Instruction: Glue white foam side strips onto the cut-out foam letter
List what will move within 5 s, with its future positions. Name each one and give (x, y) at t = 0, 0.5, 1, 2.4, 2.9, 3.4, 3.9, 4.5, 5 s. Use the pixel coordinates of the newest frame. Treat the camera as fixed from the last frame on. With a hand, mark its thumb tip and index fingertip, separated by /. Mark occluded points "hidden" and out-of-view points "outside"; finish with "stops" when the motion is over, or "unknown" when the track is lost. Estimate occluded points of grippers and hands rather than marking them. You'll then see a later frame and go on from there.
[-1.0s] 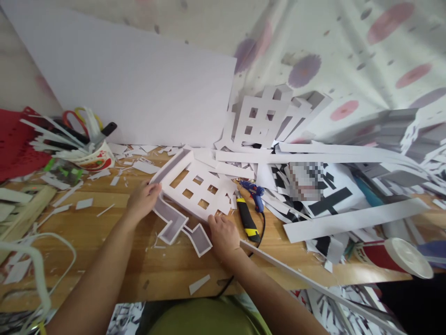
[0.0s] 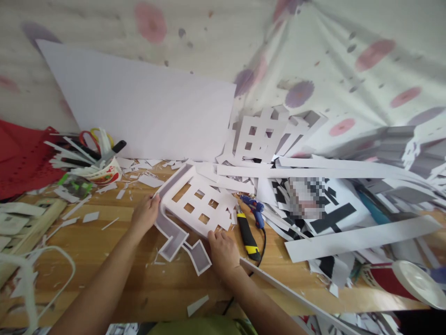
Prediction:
white cut-out foam letter: (188, 210) (188, 210) (188, 210) (188, 210) (179, 222) (163, 225) stops
long white foam strip: (268, 277) (274, 280) (309, 264) (237, 162) (227, 154) (251, 173) (251, 178) (250, 184) (252, 188)
yellow and black utility knife: (247, 235) (247, 235) (247, 235) (244, 229) (205, 267) (242, 264) (261, 258) (239, 230) (240, 230)
left hand: (157, 195)/(160, 202) (158, 196)/(161, 201) (198, 220)/(197, 197) (198, 210)/(190, 196) (184, 201)/(174, 191) (223, 225)/(210, 207) (220, 226)/(209, 217) (219, 230)/(212, 222) (224, 235)/(216, 231)
right hand: (215, 240)/(210, 239) (215, 241)/(212, 238) (231, 245)/(228, 236) (246, 237)/(239, 221) (197, 264)/(190, 254) (229, 260)/(225, 252) (250, 247)/(246, 237) (238, 234)/(232, 216) (241, 233)/(235, 215)

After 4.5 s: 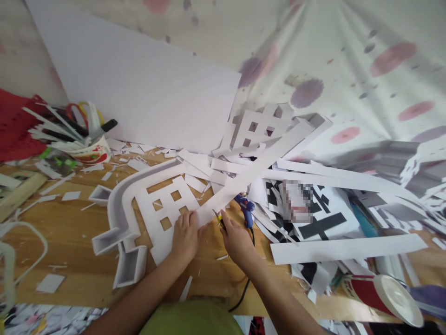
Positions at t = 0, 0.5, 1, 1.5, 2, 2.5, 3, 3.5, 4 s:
left hand: (204, 224)/(198, 215) (209, 229)/(201, 225) (210, 234)/(207, 219) stops
right hand: (223, 229)/(220, 211) (226, 229)/(223, 211) (225, 229)/(223, 212) (221, 230)/(217, 214) (221, 231)/(218, 213) (220, 231)/(217, 213) (221, 230)/(216, 213) (228, 235)/(219, 216) (232, 240)/(222, 219)

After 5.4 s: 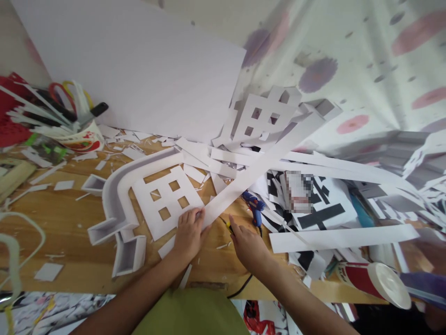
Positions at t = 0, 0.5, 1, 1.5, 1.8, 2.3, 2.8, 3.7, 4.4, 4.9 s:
yellow and black utility knife: (231, 229) (219, 217) (218, 216) (225, 216) (220, 217) (218, 215) (218, 215) (221, 219) (226, 225) (229, 228)
right hand: (235, 236)/(230, 218) (222, 223)/(218, 205) (221, 223)/(218, 205) (227, 222)/(225, 204) (224, 222)/(220, 204) (222, 222)/(218, 203) (224, 223)/(217, 203) (232, 228)/(221, 209) (238, 235)/(226, 216) (234, 235)/(228, 219)

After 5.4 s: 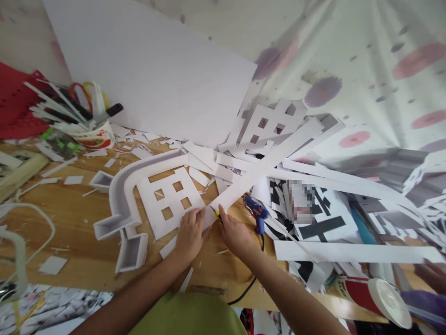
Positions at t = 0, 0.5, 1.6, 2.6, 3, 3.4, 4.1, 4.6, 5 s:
long white foam strip: (249, 178) (249, 177) (249, 177) (249, 178) (250, 177) (249, 180) (263, 172) (271, 178) (369, 177)
yellow and black utility knife: (220, 218) (219, 216) (217, 215) (225, 223) (227, 228) (235, 234) (251, 259) stops
left hand: (209, 224)/(206, 210) (210, 224)/(205, 209) (209, 223)/(206, 209) (208, 224)/(205, 209) (208, 224)/(205, 209) (207, 224)/(205, 209) (208, 217)/(203, 199) (216, 221)/(211, 197) (202, 212)/(212, 190)
right hand: (222, 223)/(219, 206) (221, 223)/(218, 206) (223, 222)/(217, 204) (236, 234)/(225, 216) (234, 235)/(226, 218) (237, 238)/(228, 222) (236, 194)/(235, 204) (241, 206)/(236, 213) (242, 200)/(242, 223)

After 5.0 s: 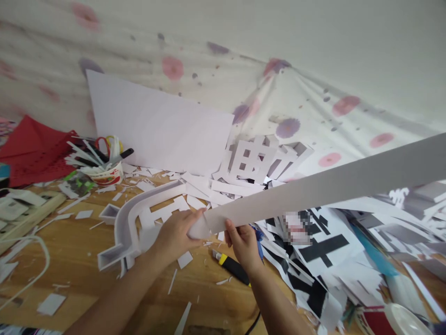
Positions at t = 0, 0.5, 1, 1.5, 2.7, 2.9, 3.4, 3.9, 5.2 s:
white cut-out foam letter: (148, 223) (148, 223) (148, 223) (148, 223) (148, 223) (148, 223) (148, 223) (153, 227) (165, 214)
long white foam strip: (314, 190) (291, 180) (270, 178) (263, 190) (258, 194) stops
short white foam strip: (195, 229) (173, 225) (168, 226) (166, 229) (176, 215) (165, 230) (148, 235) (156, 235) (162, 227)
left hand: (197, 235)/(205, 213) (194, 226)/(196, 204) (194, 232)/(202, 225) (199, 236)/(199, 229) (157, 222)/(163, 219) (146, 224)/(153, 226) (140, 203)/(142, 200) (151, 201)/(148, 205) (147, 210)/(148, 202)
right hand: (228, 218)/(232, 241) (232, 200)/(236, 212) (225, 195)/(229, 205) (219, 193)/(221, 207) (192, 207)/(197, 202) (182, 232)/(184, 225) (157, 252)/(157, 251) (169, 240)/(168, 237) (182, 235)/(177, 237)

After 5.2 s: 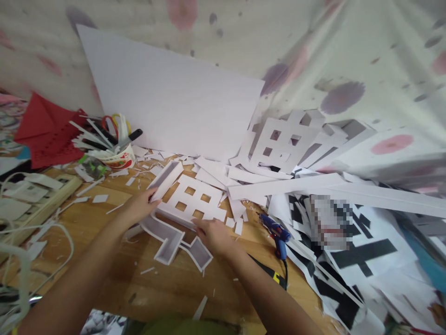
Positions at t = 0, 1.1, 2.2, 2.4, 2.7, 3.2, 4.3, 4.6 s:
short white foam strip: (176, 218) (182, 219) (208, 215) (210, 215) (209, 216) (208, 215) (205, 215) (204, 216)
yellow and black utility knife: (268, 273) (268, 273) (249, 258) (257, 240) (235, 244) (235, 242) (237, 224) (235, 224)
left hand: (160, 200)/(161, 190) (160, 200)/(159, 189) (211, 213)/(225, 199) (216, 213)/(223, 202) (214, 218)/(220, 208) (212, 217)/(217, 208) (205, 215)/(214, 207) (205, 216)/(213, 207)
right hand: (197, 228)/(192, 229) (209, 235)/(203, 237) (245, 262)/(245, 251) (243, 240)/(244, 229) (220, 244)/(218, 226) (221, 242)/(218, 223) (220, 226)/(220, 209) (219, 227)/(217, 210)

